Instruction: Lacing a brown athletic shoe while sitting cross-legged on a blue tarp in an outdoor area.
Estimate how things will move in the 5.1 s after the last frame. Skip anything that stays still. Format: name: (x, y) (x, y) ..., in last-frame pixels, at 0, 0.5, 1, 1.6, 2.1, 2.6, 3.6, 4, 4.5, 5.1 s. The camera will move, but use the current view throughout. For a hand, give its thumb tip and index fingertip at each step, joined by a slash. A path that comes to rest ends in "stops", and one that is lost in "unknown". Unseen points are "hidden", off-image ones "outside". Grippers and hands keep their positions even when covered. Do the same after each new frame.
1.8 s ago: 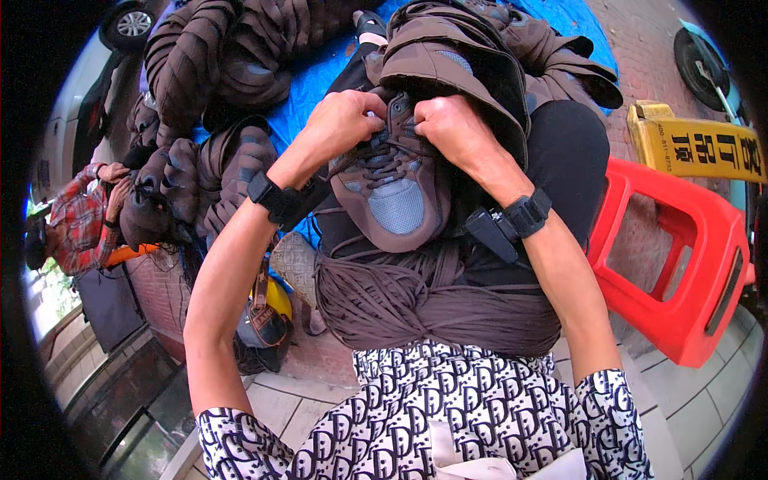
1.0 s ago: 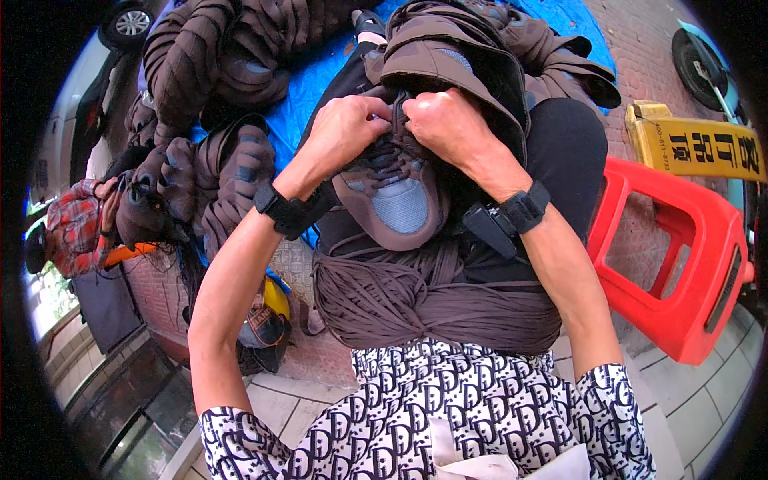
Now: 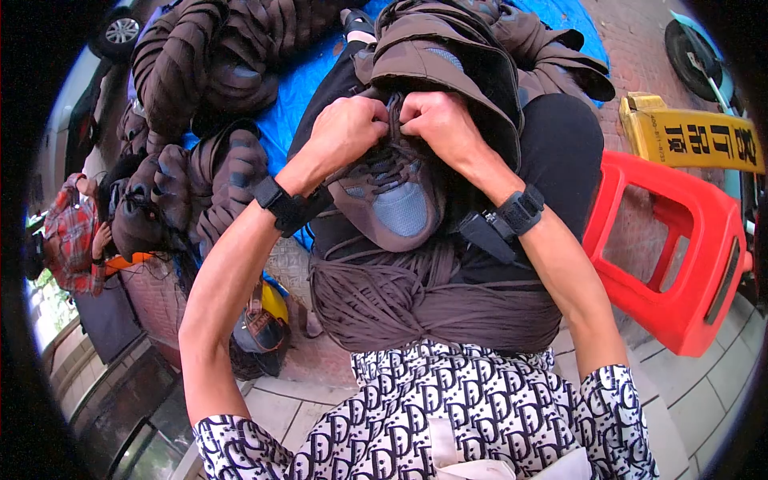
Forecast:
brown shoe upper with blue mesh: (391, 187) (395, 190) (391, 187) (383, 190) (381, 185) (373, 185) (375, 166) (379, 183) (399, 184) (378, 181)
dark brown shoelace: (390, 156) (391, 163) (389, 160) (369, 161) (365, 157) (366, 164) (408, 79) (396, 80) (413, 118) (382, 65)
left hand: (381, 128)/(382, 124) (384, 126)/(388, 121) (386, 131)/(380, 129) (340, 139)/(341, 138) (346, 102)/(347, 96) (348, 104)/(350, 99) (401, 212)/(404, 200) (345, 160)/(348, 139) (397, 146)/(394, 111) (356, 99)/(361, 126)
right hand: (408, 125)/(405, 124) (402, 124)/(402, 121) (404, 132)/(404, 120) (382, 142)/(373, 122) (356, 134)/(361, 124) (345, 129)/(342, 131) unknown

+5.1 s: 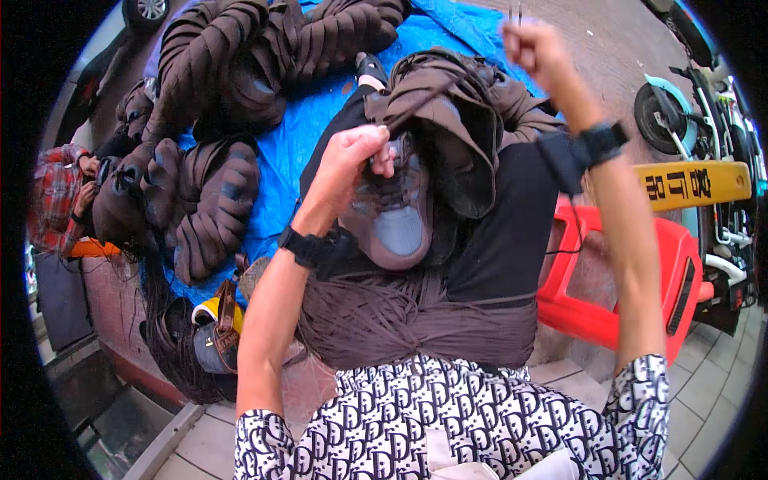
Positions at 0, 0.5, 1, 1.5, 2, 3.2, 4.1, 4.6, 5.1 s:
brown shoe upper with blue mesh: (391, 206) (393, 233) (391, 207) (396, 204) (391, 205) (408, 186) (453, 137) (483, 114) (479, 115)
dark brown shoelace: (414, 108) (396, 148) (369, 151) (380, 147) (374, 152) (456, 135) hidden hidden hidden
brown shoe upper with blue mesh: hidden hidden hidden hidden hidden (383, 236) (383, 193) (394, 176) (401, 189)
left hand: (386, 132)/(384, 156) (415, 172)/(412, 123) (376, 139)/(382, 152) (380, 139)/(387, 142) (365, 145)/(369, 143) (367, 187)/(346, 168) (380, 144)/(389, 124) (380, 128)/(391, 108) (386, 129)/(384, 125)
right hand: (497, 18)/(494, 32) (388, 207)/(388, 190) (389, 166)/(381, 143) (395, 136)/(391, 128) (388, 147)/(378, 138) (532, 122)/(522, 102) (493, 167)/(477, 154) (534, 122)/(524, 116) (438, 170)/(427, 172)

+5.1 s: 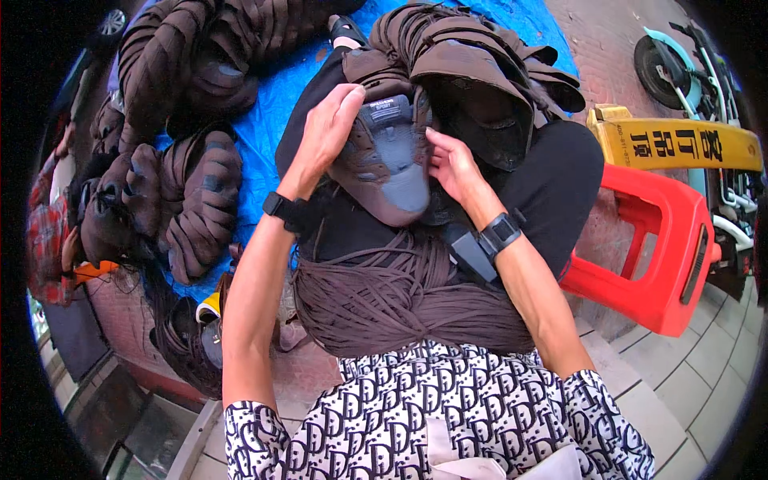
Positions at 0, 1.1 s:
left hand: (361, 93)/(359, 90) (380, 257)/(379, 243)
right hand: (426, 131)/(413, 133) (433, 252)/(430, 233)

